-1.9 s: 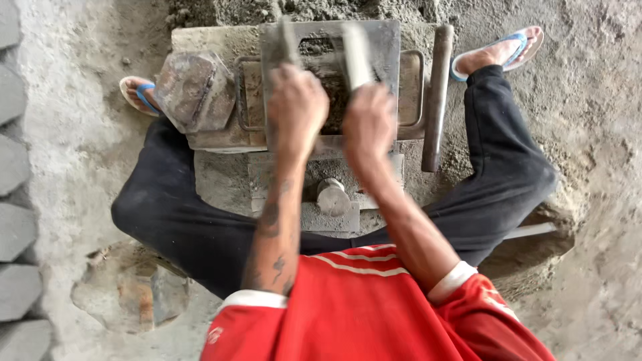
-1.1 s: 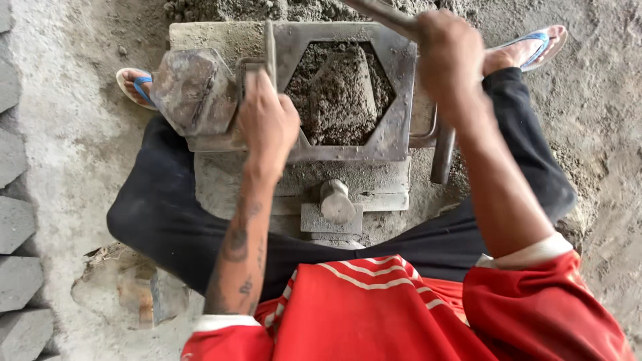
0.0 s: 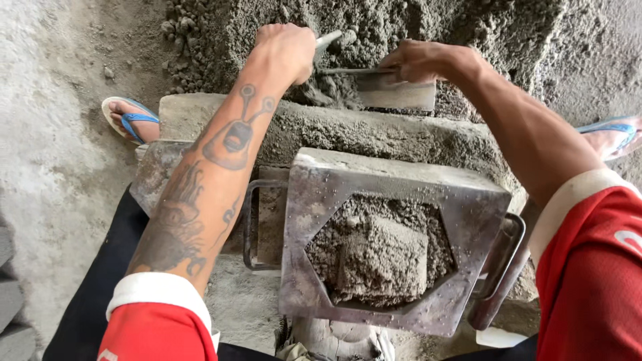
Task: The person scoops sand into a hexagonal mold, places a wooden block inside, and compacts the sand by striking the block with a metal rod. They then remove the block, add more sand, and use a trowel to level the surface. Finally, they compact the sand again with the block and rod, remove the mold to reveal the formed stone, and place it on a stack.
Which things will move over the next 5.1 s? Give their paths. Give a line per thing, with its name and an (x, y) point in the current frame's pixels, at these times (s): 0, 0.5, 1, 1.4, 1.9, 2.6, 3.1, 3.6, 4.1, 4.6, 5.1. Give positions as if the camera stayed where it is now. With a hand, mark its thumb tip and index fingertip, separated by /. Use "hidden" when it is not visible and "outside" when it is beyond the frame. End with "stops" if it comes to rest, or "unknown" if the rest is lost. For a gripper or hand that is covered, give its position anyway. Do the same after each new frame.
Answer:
small flat metal scraper: (322, 42) (277, 78) (374, 282) (281, 286) (325, 285) (363, 329) (409, 280) (341, 196) (357, 74) (366, 72) (352, 102)
wide flat metal scraper: (386, 88) (457, 131) (464, 265) (422, 298) (491, 289) (409, 322) outside (508, 266) (515, 94) (409, 84) (475, 163)
left hand: (293, 76)/(298, 62) (237, 128)/(255, 122) (340, 307)/(343, 275) (293, 316)/(279, 280) (327, 309)/(321, 272) (346, 345)/(328, 296) (346, 280)/(377, 257) (304, 216)/(307, 207) (303, 87)/(313, 85) (334, 84)/(336, 79) (336, 169)/(357, 143)
right hand: (389, 84)/(375, 75) (472, 113)/(452, 107) (480, 279)/(463, 259) (442, 280)/(406, 264) (500, 309)/(485, 270) (434, 328)/(432, 308) (446, 347)/(439, 341) (532, 257)/(523, 269) (563, 86)/(551, 96) (424, 83)/(433, 83) (525, 141)/(520, 116)

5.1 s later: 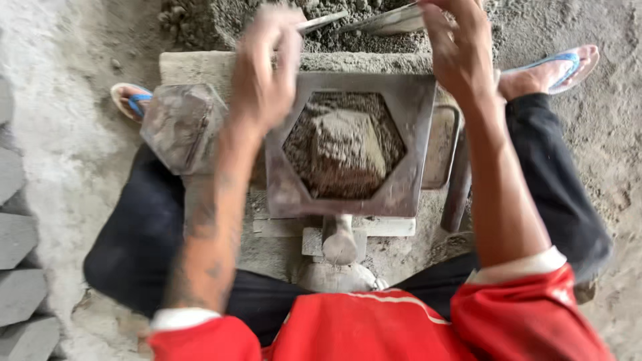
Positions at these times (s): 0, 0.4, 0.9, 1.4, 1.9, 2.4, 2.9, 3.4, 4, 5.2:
wide flat metal scraper: (389, 21) outside stops
hexagonal wooden block with handle: (131, 348) (131, 348) (131, 348) (131, 348) (293, 207) (300, 209) (309, 205) (377, 233) (340, 164) (354, 155)
thick metal rod: (457, 180) (457, 180) (457, 180) (457, 180) (457, 180) (457, 180) (457, 180) (457, 180) (457, 180) (469, 148)
left hand: (287, 35)/(303, 23) (327, 141)/(358, 118) (273, 180)/(276, 169) (307, 178)/(302, 155) (295, 231)/(272, 197) (290, 239)/(285, 223) (306, 233)/(294, 217) (379, 249)/(365, 225) (356, 186)/(348, 128) (356, 175)/(344, 141)
right hand: (428, 6)/outside (473, 152)/(442, 147) (428, 169)/(434, 166) (478, 209)/(478, 195) (306, 218)/(299, 200) (311, 226)/(305, 214) (334, 226)/(319, 210) (390, 252)/(390, 227) (366, 127)/(377, 156) (464, 184)/(488, 182)

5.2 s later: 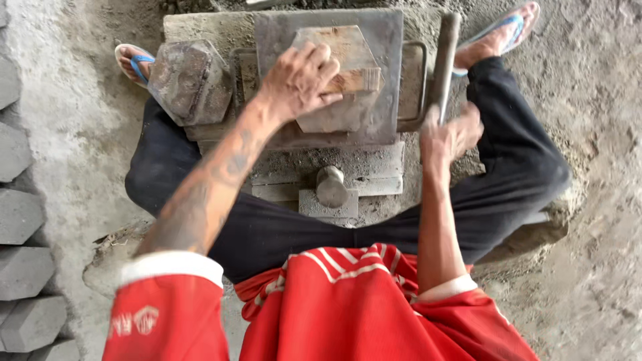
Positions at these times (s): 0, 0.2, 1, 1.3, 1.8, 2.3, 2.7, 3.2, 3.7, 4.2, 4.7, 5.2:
hexagonal wooden block with handle: (339, 80) (335, 79) (319, 88) stops
thick metal rod: (440, 82) (439, 94) (369, 136) (325, 127) (306, 126) (363, 131) (366, 163) (344, 140) (324, 126) (343, 137) (367, 146) (365, 145)
left hand: (342, 96)/(330, 61) (342, 96)/(326, 64) (307, 113)/(288, 34) (297, 114)/(282, 46) (298, 111)/(283, 46) (297, 110)/(286, 46) (300, 110)/(287, 45) (303, 110)/(290, 47) (300, 111)/(284, 46) (302, 117)/(286, 53) (301, 115)/(286, 44) (304, 112)/(287, 43)
right hand: (434, 101)/(454, 98) (433, 123)/(441, 124) (372, 162)/(358, 185) (332, 122)/(318, 157) (318, 138)/(319, 163) (367, 146)/(358, 186) (373, 193)/(376, 231) (354, 125)/(342, 161) (331, 140)/(327, 172) (346, 153)/(342, 191) (370, 165)/(368, 206) (369, 181)/(368, 229)

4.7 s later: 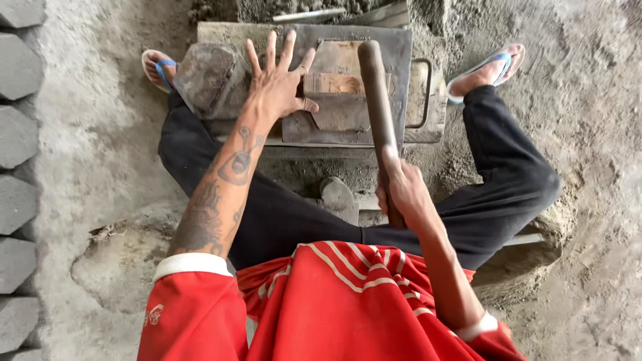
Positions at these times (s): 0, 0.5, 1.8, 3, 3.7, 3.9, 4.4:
hexagonal wooden block with handle: (346, 85) (346, 85) (361, 95) (287, 136) (319, 148) (305, 158) (142, 310)
thick metal rod: (383, 133) (381, 133) (421, 128) (470, 160) stops
left hand: (319, 110)/(313, 45) (322, 107)/(314, 45) (370, 116)/(356, 45) (277, 124)/(264, 85) (314, 137)/(306, 118) (307, 150)/(295, 128) (249, 200)/(251, 188)
right hand: (386, 148)/(382, 188) (387, 159)/(382, 207) (427, 144)/(407, 164) (320, 126)/(331, 97) (337, 151)/(340, 123) (329, 158)/(331, 130) (350, 198)/(343, 189)

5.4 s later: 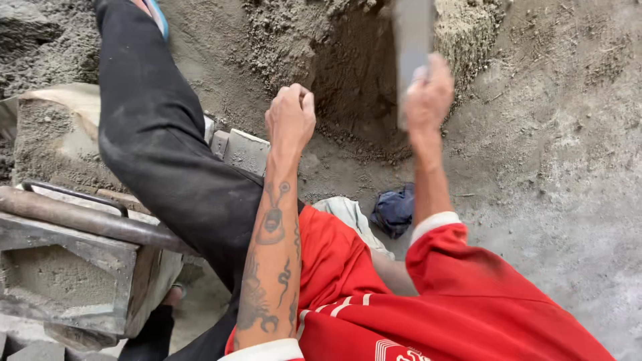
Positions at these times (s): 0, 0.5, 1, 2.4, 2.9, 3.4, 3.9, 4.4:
rectangular steel trowel: (413, 55) (428, 33) (364, 161) (368, 87) (87, 162) outside outside outside
left hand: (307, 95)/(307, 101) (317, 106)/(311, 112) (322, 115)/(317, 123) (255, 96)/(262, 85) outside (21, 346)/outside outside (86, 327)/(68, 332)
right hand: (425, 65)/(424, 56) (437, 32)/(429, 7) (365, 169)/(365, 166) (370, 108)/(380, 105) (167, 148)/(167, 142) (53, 314)/(35, 311) (3, 315)/(18, 310) outside

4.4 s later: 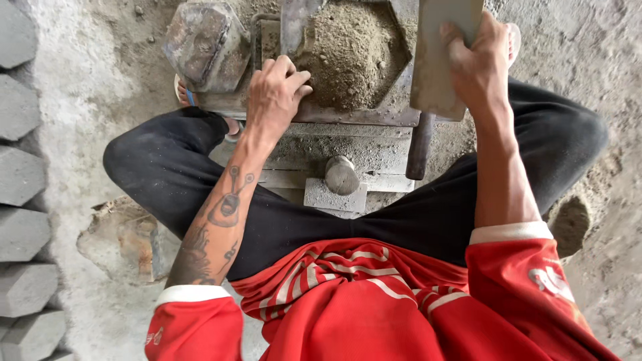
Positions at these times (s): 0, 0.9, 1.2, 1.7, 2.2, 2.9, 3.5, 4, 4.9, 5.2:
rectangular steel trowel: (444, 50) (425, 42) (428, 43) (459, 50) (453, 49) (316, 69) (447, 52) (434, 62) (440, 73) (441, 74)
left hand: (310, 89)/(303, 72) (291, 58)/(287, 57) (346, 41)/(341, 43) (379, 74)/(379, 61) (383, 65)/(382, 62) outside (340, 68)/(341, 33) (346, 77)/(336, 71) (343, 103)/(335, 91) (342, 85)/(345, 77)
right hand: (449, 30)/(453, 38) (425, 19)/(434, 26) (427, 24)/(430, 23) (460, 21)/(471, 24) (453, 23)/(462, 29) (325, 76)/(342, 83) (447, 31)/(460, 57) (435, 23)/(444, 39) (445, 37)/(455, 48) (452, 36)/(469, 42)

